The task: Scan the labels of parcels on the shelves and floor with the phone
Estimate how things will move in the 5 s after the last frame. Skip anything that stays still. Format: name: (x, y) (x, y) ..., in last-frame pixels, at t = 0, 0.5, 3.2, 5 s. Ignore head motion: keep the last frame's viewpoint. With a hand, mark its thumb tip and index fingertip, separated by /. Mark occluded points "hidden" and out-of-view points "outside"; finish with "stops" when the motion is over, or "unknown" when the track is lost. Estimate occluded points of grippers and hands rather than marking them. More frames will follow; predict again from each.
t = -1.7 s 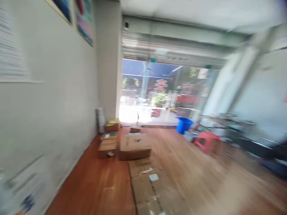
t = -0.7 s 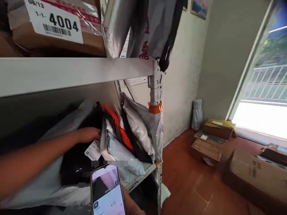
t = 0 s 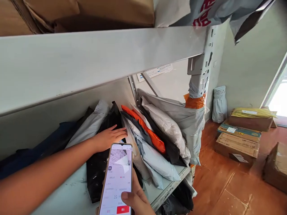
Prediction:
smartphone: (117, 182) (116, 182) (134, 162) hidden
glossy black mailer bag: (102, 158) (100, 160) (115, 149) (115, 149)
off-white mailer bag: (135, 152) (135, 152) (118, 136) (126, 145)
left hand: (118, 144)/(128, 137) (120, 145)/(128, 136) (129, 158)/(134, 152) (137, 146)/(142, 148)
right hand: (121, 197)/(120, 163) (121, 195)/(120, 160) (135, 180)/(127, 168) unknown

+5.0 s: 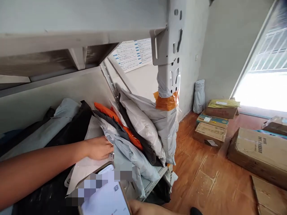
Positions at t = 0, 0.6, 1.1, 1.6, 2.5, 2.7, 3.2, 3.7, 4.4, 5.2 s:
smartphone: hidden (107, 197) (108, 191) (107, 188) (107, 186) (106, 191) (104, 196) (89, 212) hidden hidden
off-white mailer bag: (89, 158) (91, 161) (89, 160) (89, 158) (89, 157) (90, 159) (91, 158) (99, 156) (100, 153) (81, 158)
left hand: (109, 153)/(115, 154) (112, 148)/(120, 147) (112, 153)/(122, 147) (114, 154)/(123, 149) (113, 154)/(123, 148) (113, 154)/(122, 147) (113, 154)/(121, 147) (113, 146)/(120, 145) (114, 148)/(118, 147) unknown

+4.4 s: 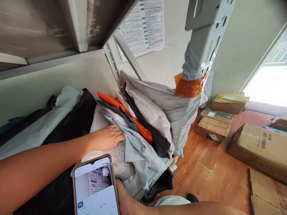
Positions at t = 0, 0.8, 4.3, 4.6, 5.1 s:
smartphone: hidden hidden hidden (119, 214) (121, 209)
off-white mailer bag: (105, 143) (89, 144) stops
pale blue-gray mailer bag: (139, 148) hidden (128, 148) (129, 150) (130, 147)

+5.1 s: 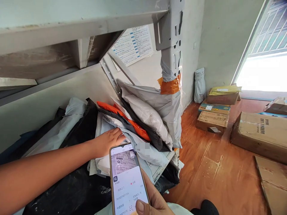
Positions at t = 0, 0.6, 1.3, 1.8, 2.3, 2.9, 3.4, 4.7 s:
smartphone: (129, 185) (125, 191) hidden hidden hidden (145, 169) (143, 166) (144, 161)
pale blue-gray mailer bag: (132, 143) (132, 147) (134, 152) (128, 157) (120, 153) (117, 166) (115, 166) (114, 164)
small white plastic mailer: hidden hidden hidden (113, 128) (116, 120) stops
left hand: (119, 146)/(127, 140) (122, 150)/(124, 143) (124, 142)/(121, 140) (118, 165)/(121, 164) (129, 134)/(130, 138) (127, 144)/(127, 140) (129, 141)/(130, 136) (126, 142)/(129, 140)
right hand: (136, 213)/(125, 164) outside/(123, 166) unknown

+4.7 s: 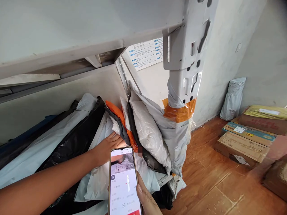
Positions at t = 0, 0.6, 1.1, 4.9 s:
small white plastic mailer: (115, 127) (115, 126) (116, 127) (105, 138)
left hand: (120, 150)/(124, 149) (120, 146)/(122, 145) (118, 148)/(124, 144) (105, 157)/(102, 164)
right hand: (138, 183)/(123, 169) (137, 179)/(122, 166) (139, 173)/(122, 162) unknown

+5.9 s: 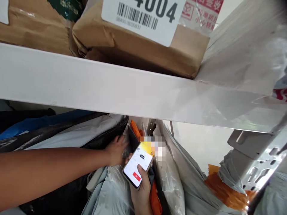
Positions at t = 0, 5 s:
smartphone: (139, 164) outside
small white plastic mailer: (119, 170) (107, 150)
dark gray mailer bag: (134, 143) (130, 174)
left hand: (125, 158)/(126, 140) (112, 178)/(120, 170)
right hand: (139, 164)/(133, 156) outside

